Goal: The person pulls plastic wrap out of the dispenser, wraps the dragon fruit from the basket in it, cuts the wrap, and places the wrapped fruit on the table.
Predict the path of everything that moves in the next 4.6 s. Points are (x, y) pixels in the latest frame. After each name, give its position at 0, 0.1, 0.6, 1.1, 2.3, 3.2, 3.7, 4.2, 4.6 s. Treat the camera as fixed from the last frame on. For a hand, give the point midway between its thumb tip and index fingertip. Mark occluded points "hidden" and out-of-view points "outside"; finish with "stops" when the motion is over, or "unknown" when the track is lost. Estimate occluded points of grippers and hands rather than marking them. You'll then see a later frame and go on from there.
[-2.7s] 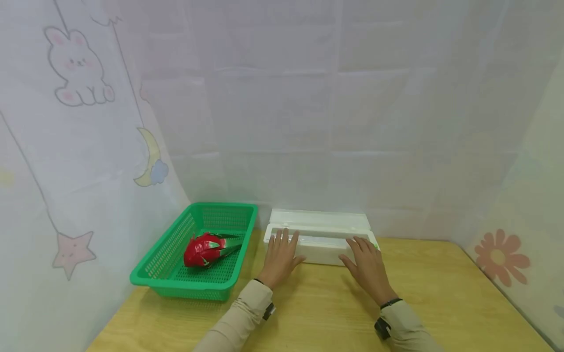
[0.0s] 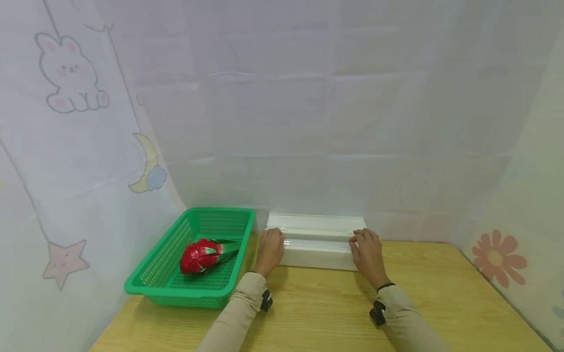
right hand: (357, 244) (357, 244) (359, 243) (360, 242) (365, 244) (366, 245) (368, 243) stops

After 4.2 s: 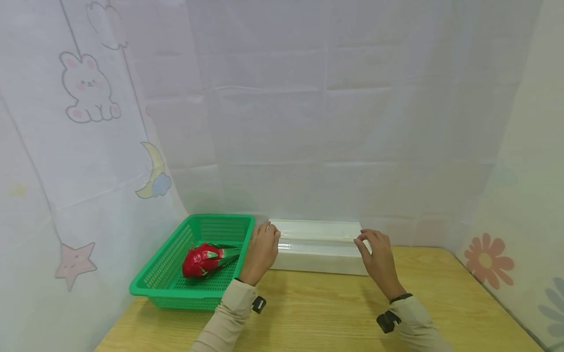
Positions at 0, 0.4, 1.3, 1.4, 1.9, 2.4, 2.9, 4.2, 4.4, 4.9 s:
left hand: (284, 236) (284, 235) (283, 233) (283, 232) (283, 231) (282, 229) (282, 227) (280, 221) stops
right hand: (364, 244) (364, 243) (366, 240) (367, 240) (368, 238) (370, 236) (371, 235) (375, 230) (377, 229) (379, 228)

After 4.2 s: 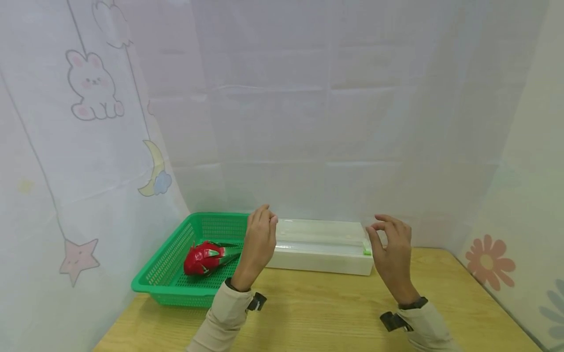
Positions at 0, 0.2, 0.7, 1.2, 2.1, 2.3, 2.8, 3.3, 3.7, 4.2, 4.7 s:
clear plastic wrap sheet: (321, 235) (321, 235) (321, 234) (322, 235) (320, 241) (319, 247) (315, 268) (316, 295) stops
left hand: (281, 221) (280, 220) (280, 219) (279, 221) (276, 233) (273, 240) (275, 275) (279, 321) (276, 328) (278, 333) (284, 324)
right hand: (376, 231) (378, 230) (380, 229) (385, 231) (389, 248) (386, 260) (369, 291) (362, 338) (359, 343) (359, 344) (353, 323)

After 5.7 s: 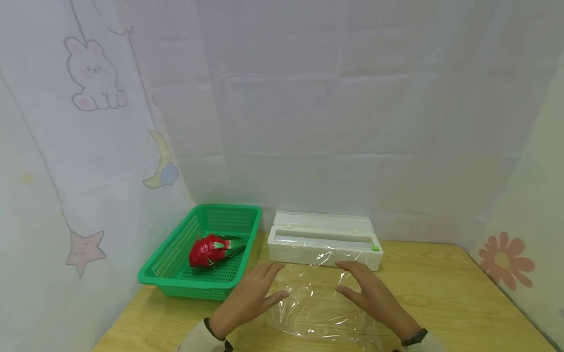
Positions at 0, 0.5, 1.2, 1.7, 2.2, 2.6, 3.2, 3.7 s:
left hand: (292, 282) (284, 271) (267, 251) (260, 245) (254, 241) (248, 238) (242, 237) (237, 236)
right hand: (343, 277) (333, 269) (314, 257) (303, 249) (296, 246) (290, 243) (284, 241) (276, 239)

